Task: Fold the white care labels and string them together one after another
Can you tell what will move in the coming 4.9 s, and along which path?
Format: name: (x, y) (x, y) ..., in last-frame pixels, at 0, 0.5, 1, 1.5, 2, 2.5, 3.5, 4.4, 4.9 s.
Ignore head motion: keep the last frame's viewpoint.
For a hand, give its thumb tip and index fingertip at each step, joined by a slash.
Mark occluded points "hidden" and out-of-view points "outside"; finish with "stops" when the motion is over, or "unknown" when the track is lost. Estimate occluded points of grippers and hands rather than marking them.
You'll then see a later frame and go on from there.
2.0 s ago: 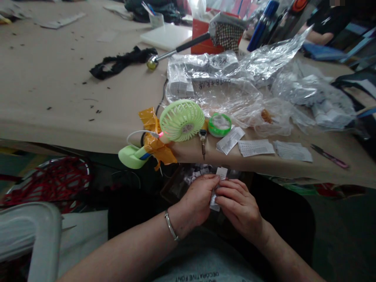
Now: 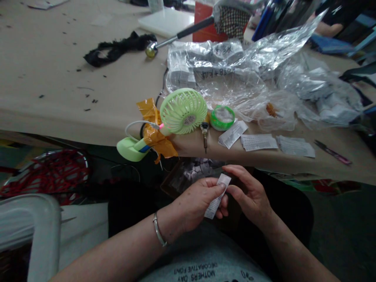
white care labels: (217, 196) (212, 196) (208, 176) (205, 163) (205, 160) (205, 159) hidden hidden hidden
white care labels: hidden hidden hidden hidden hidden hidden (221, 171) (223, 179) (220, 179)
left hand: (232, 185)/(230, 196) (224, 185)/(226, 193) (213, 177)/(217, 187) (202, 159)/(206, 163) (201, 157)/(205, 161) (202, 157)/(207, 162) (227, 159)/(230, 165) (233, 167)/(236, 168) (232, 167)/(231, 171)
right hand: (228, 186)/(224, 170) (222, 186)/(220, 169) (213, 171)/(214, 176) (210, 159)/(209, 162) (209, 156)/(208, 159) (210, 158)/(208, 158) (227, 186)/(219, 185) (241, 177)/(234, 177) (224, 190)/(217, 193)

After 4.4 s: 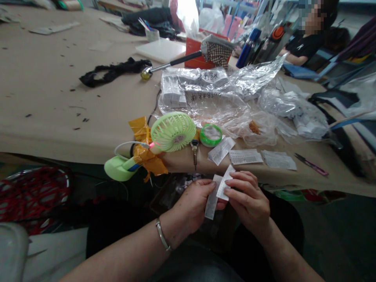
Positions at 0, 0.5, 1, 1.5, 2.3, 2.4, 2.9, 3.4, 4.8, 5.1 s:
white care labels: (213, 197) (210, 196) (211, 199) (211, 202) (207, 201) (206, 200) (207, 205) (206, 214) (199, 210) (196, 206)
left hand: (223, 184)/(226, 185) (221, 184)/(221, 188) (218, 187)/(220, 189) (216, 188)/(219, 190) (214, 191)/(213, 194) (214, 190)/(212, 193) (215, 191)/(216, 195) (220, 200)/(223, 209) (209, 196)/(212, 204) (205, 194)/(208, 203)
right hand: (230, 194)/(224, 194) (215, 208)/(208, 212) (263, 176)/(273, 160) (282, 173)/(278, 169) (210, 215)/(201, 218) (209, 217)/(199, 221) (212, 218)/(209, 208) (215, 195)/(218, 200) (211, 193)/(208, 184) (204, 188)/(205, 191)

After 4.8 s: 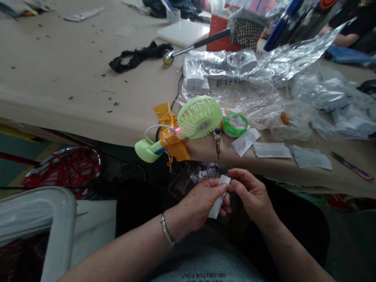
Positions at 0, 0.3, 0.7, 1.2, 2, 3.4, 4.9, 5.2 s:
white care labels: (219, 197) (216, 192) (217, 167) (217, 165) (215, 173) hidden hidden hidden
white care labels: hidden hidden hidden hidden hidden (234, 183) (237, 189) (237, 190)
left hand: (230, 184)/(233, 193) (226, 182)/(229, 191) (216, 168)/(220, 171) (214, 162)/(219, 166) (213, 167)/(218, 170) (241, 174)/(243, 177) (244, 178)/(246, 182) (244, 179)/(247, 184)
right hand: (232, 182)/(228, 173) (225, 177)/(225, 180) (221, 166)/(220, 169) (221, 163)/(220, 165) (232, 171)/(230, 168) (268, 162)/(262, 157) (302, 171)/(299, 161) (296, 181)/(294, 174)

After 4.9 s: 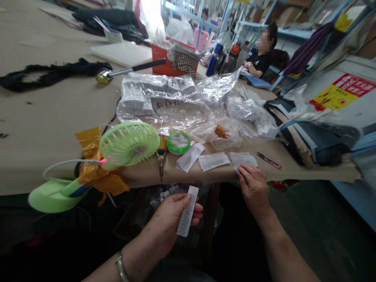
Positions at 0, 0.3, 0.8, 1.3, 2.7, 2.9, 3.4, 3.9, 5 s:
white care labels: (187, 211) (188, 212) (177, 213) (177, 216) (167, 232) (166, 232) (162, 225) (161, 194) (158, 197)
left hand: (193, 196)/(196, 200) (193, 197)/(197, 201) (185, 201)/(184, 203) (186, 200)/(188, 204) (181, 214)/(182, 224) (179, 215)/(181, 225) (171, 209)/(174, 223) (158, 194)/(165, 196) (156, 194)/(162, 201)
right hand: (240, 175)/(237, 167) (232, 188)/(228, 183) (184, 225)/(172, 228) (190, 220)/(185, 207) (179, 216)/(174, 202) (177, 216)/(172, 201) (170, 204)/(172, 208) (165, 191)/(166, 195) (164, 197)/(162, 194)

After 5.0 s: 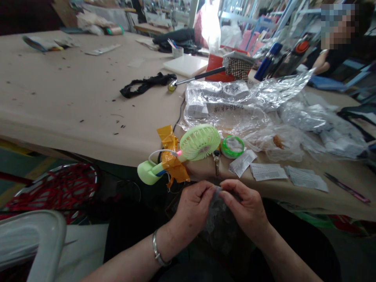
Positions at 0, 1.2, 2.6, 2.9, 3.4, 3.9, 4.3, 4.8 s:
white care labels: hidden (244, 167) (247, 209) (246, 212) (244, 216) (242, 217) (243, 214) (237, 214)
left hand: (215, 189)/(219, 197) (229, 205)/(232, 211) (256, 201)/(258, 204) (257, 205)/(258, 208) (252, 204)/(254, 209) (251, 204)/(252, 209) (255, 207)/(255, 210) (249, 204)/(246, 208)
right hand: (223, 194)/(220, 191) (246, 180)/(240, 178) (249, 221)/(243, 223) (248, 224)/(242, 227) (297, 195)/(297, 183) (315, 193)/(312, 190) (251, 228)/(243, 229) (243, 228)/(235, 230)

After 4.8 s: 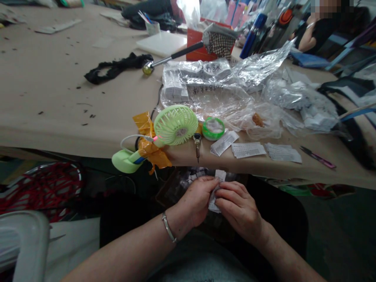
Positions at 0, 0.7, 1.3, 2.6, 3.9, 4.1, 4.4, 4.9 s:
white care labels: (217, 190) (222, 207) (220, 209) (210, 203) (198, 170) (198, 169) (198, 168) (197, 176)
left hand: (227, 180)/(225, 185) (230, 195)/(235, 204) (230, 198)/(233, 204) (219, 191)/(222, 198) (195, 169)/(201, 172) (195, 167)/(200, 172) (195, 167)/(200, 170) (195, 173)/(200, 178)
right hand: (222, 202)/(215, 204) (234, 207)/(219, 188) (227, 201)/(220, 194) (219, 190)/(215, 178) (202, 167)/(202, 172) (202, 165)/(201, 170) (202, 164)/(201, 169) (210, 171)/(207, 167)

